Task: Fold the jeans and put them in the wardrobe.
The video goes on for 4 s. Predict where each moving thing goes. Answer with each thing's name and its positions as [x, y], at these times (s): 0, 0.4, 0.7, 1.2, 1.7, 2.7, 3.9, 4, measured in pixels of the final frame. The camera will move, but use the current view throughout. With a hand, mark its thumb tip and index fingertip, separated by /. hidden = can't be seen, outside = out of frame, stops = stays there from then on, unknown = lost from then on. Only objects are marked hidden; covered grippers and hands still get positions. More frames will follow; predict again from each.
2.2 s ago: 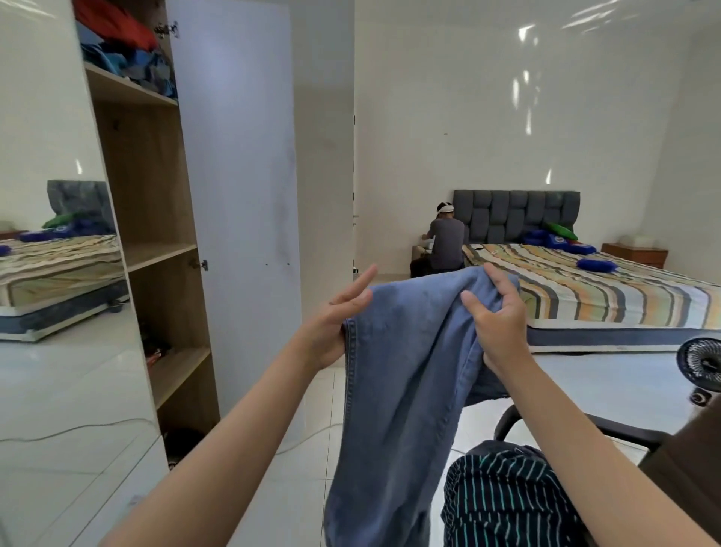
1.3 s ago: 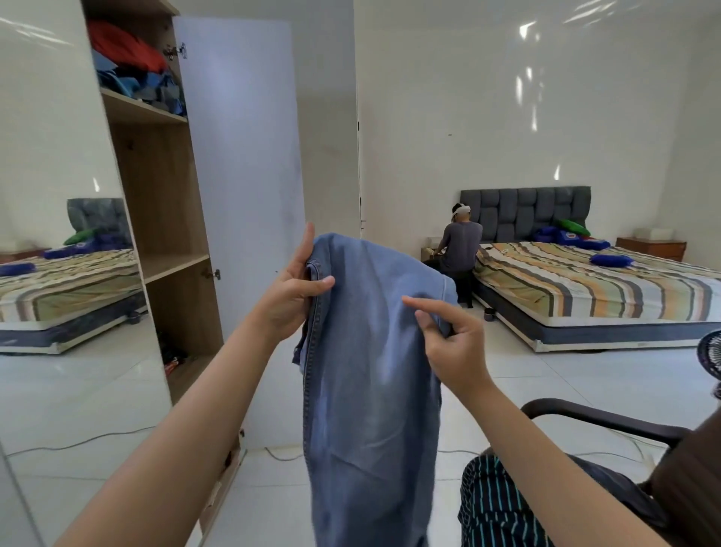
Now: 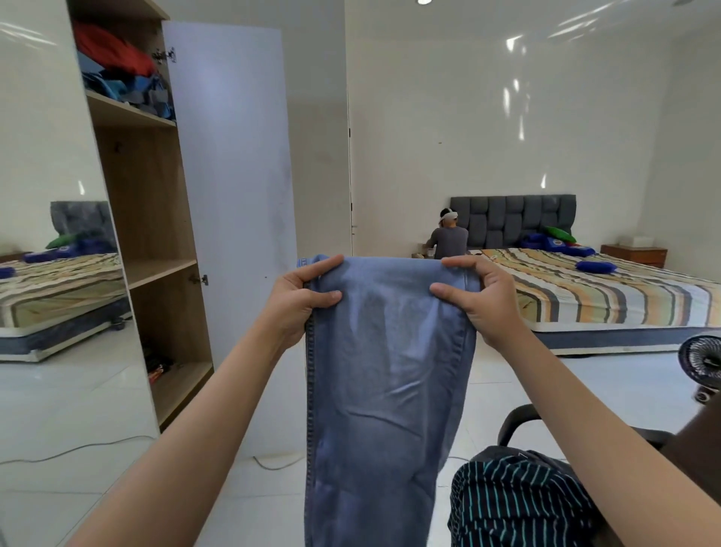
light blue jeans: [383, 378] [387, 369] [363, 360] [389, 365] [445, 380] [407, 359] [388, 381] [392, 387]
left hand: [341, 299]/[341, 257] [344, 289]/[352, 247] [343, 264]/[352, 218] [319, 279]/[325, 240] [366, 335]/[384, 307] [376, 253]/[374, 221] [348, 275]/[349, 226] [346, 270]/[342, 220]
right hand: [431, 287]/[442, 263] [436, 308]/[462, 258] [418, 354]/[452, 303] [427, 281]/[431, 234] [427, 270]/[439, 221] [486, 263]/[507, 244] [431, 283]/[454, 229] [420, 297]/[442, 235]

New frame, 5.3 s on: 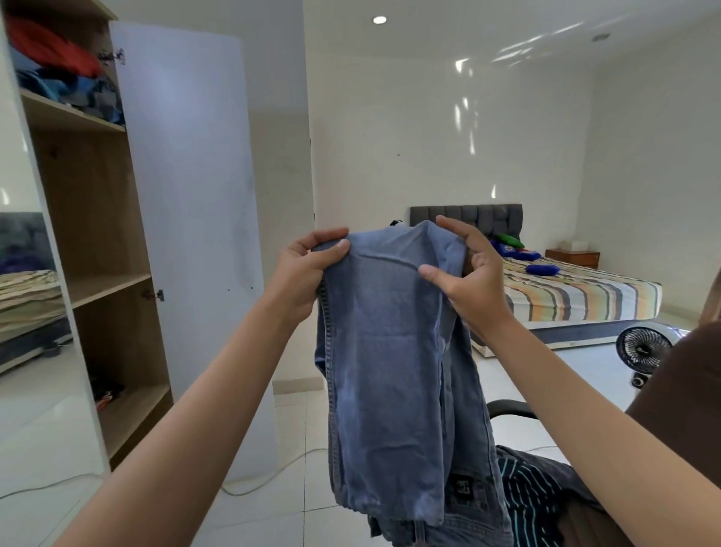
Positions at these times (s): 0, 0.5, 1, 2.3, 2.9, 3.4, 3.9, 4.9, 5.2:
light blue jeans: [400, 378] [413, 387] [390, 389] [408, 362] [455, 365] [431, 335] [382, 323] [425, 355] [419, 353]
left hand: [349, 244]/[350, 234] [359, 272]/[363, 249] [363, 264]/[367, 236] [335, 328]/[351, 313] [396, 318]/[394, 301] [412, 256]/[415, 225] [371, 209]/[378, 171] [345, 258]/[360, 221] [308, 252]/[326, 223]
right hand: [421, 268]/[437, 223] [448, 266]/[458, 233] [453, 280]/[459, 259] [415, 255]/[413, 213] [464, 259]/[460, 220] [501, 266]/[520, 233] [415, 378]/[467, 308] [453, 304]/[452, 256] [464, 305]/[468, 260]

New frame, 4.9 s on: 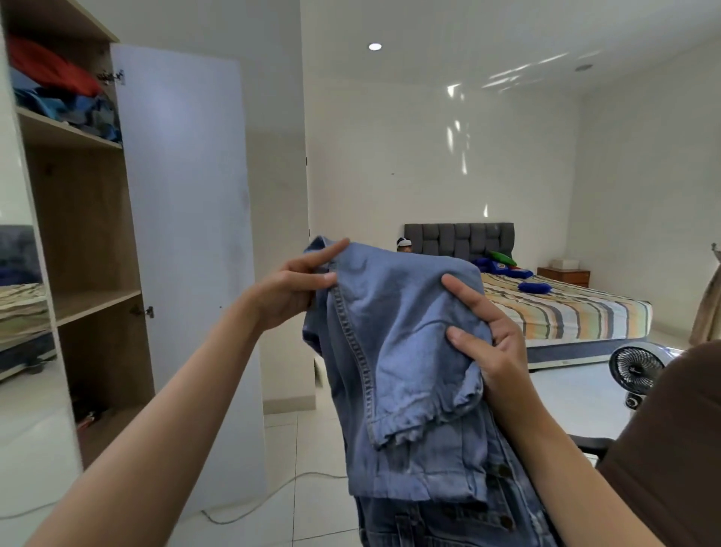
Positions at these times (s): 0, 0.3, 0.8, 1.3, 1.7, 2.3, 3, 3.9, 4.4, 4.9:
light blue jeans: [417, 383] [411, 381] [413, 407] [420, 399] [407, 409] [405, 410] [396, 420] [423, 432] [398, 441] [387, 436]
left hand: [336, 283]/[352, 244] [298, 277]/[317, 247] [356, 356]/[375, 272] [358, 352]/[370, 292] [342, 305]/[345, 313] [345, 323]/[344, 290] [324, 296]/[331, 274] [362, 410]/[334, 318] [331, 365]/[333, 324] [340, 366]/[349, 340]
right hand: [445, 331]/[443, 282] [457, 330]/[459, 286] [438, 349]/[439, 309] [456, 333]/[462, 293] [453, 333]/[457, 294] [466, 321]/[472, 282] [461, 335]/[463, 294] [459, 341]/[459, 304] [444, 366]/[443, 316] [433, 384]/[444, 322]

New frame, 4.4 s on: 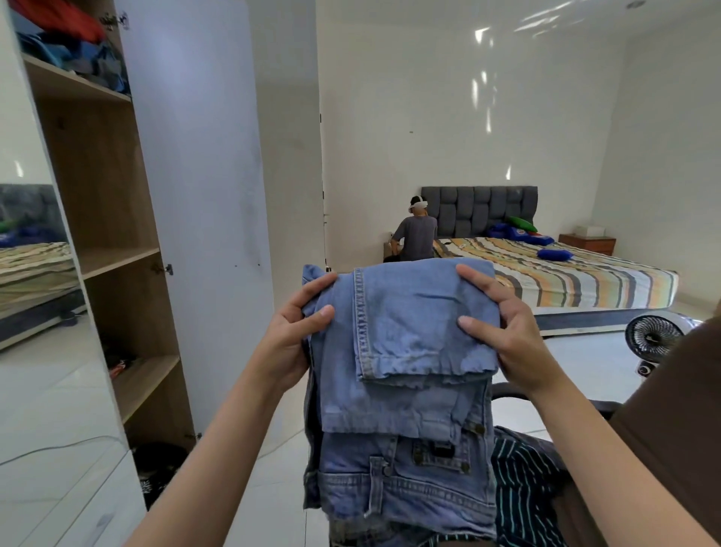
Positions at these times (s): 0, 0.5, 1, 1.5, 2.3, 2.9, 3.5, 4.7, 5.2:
light blue jeans: [403, 389] [393, 384] [378, 390] [355, 406] [374, 462] [378, 486] [363, 511] [366, 528] [337, 534]
left hand: [339, 314]/[342, 277] [349, 317]/[358, 291] [347, 320]/[339, 286] [341, 345]/[338, 315] [324, 397]/[318, 355] [367, 428]/[363, 408] [354, 436]/[367, 423] [351, 521]/[354, 523] [292, 522]/[303, 511]
right hand: [454, 321]/[455, 272] [441, 337]/[455, 277] [424, 350]/[442, 310] [409, 398]/[440, 338] [399, 406]/[405, 380] [402, 426]/[403, 397] [392, 452]/[397, 418] [394, 489]/[394, 464] [362, 500]/[361, 475]

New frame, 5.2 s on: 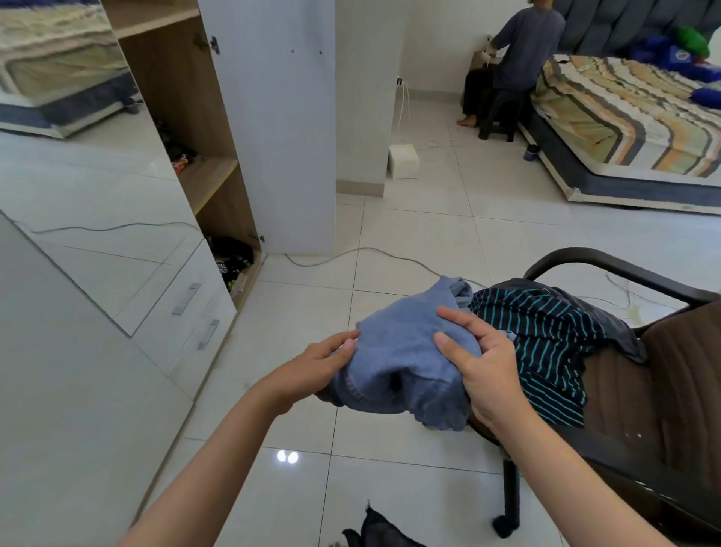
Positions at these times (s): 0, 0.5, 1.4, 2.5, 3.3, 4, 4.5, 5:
light blue jeans: [400, 355] [343, 336] [299, 188] outside outside outside outside outside
left hand: [357, 336]/[366, 327] [313, 378]/[312, 337] [288, 195]/[281, 188] outside outside outside outside outside
right hand: [432, 335]/[435, 312] [372, 310]/[372, 291] [318, 172]/[317, 161] outside outside outside outside outside

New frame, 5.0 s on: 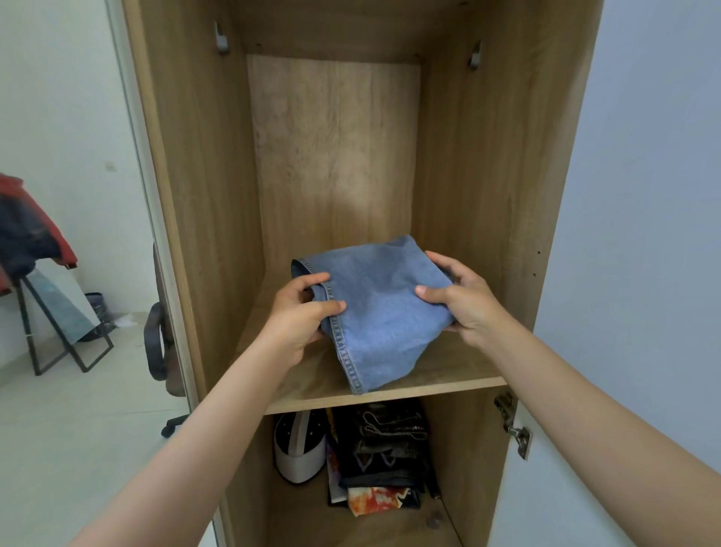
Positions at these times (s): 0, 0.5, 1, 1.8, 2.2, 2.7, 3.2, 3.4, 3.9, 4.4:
light blue jeans: [375, 307] [364, 218] [345, 249] [347, 282] [352, 267] [356, 277] [359, 285] [355, 289] [346, 285] [345, 271]
left hand: [345, 305]/[332, 275] [334, 208]/[322, 173] [325, 245]/[318, 217] [322, 271]/[310, 254] [328, 255]/[323, 230] [346, 280]/[332, 257] [345, 255]/[330, 247] [345, 262]/[330, 244] [335, 258]/[320, 248] [329, 277]/[321, 277]
right hand: [412, 290]/[420, 253] [397, 208]/[411, 181] [371, 248]/[379, 231] [353, 257]/[365, 250] [373, 248]/[382, 228] [376, 272]/[386, 245] [371, 249]/[378, 235] [356, 262]/[370, 245] [344, 267]/[363, 252] [347, 269]/[358, 274]

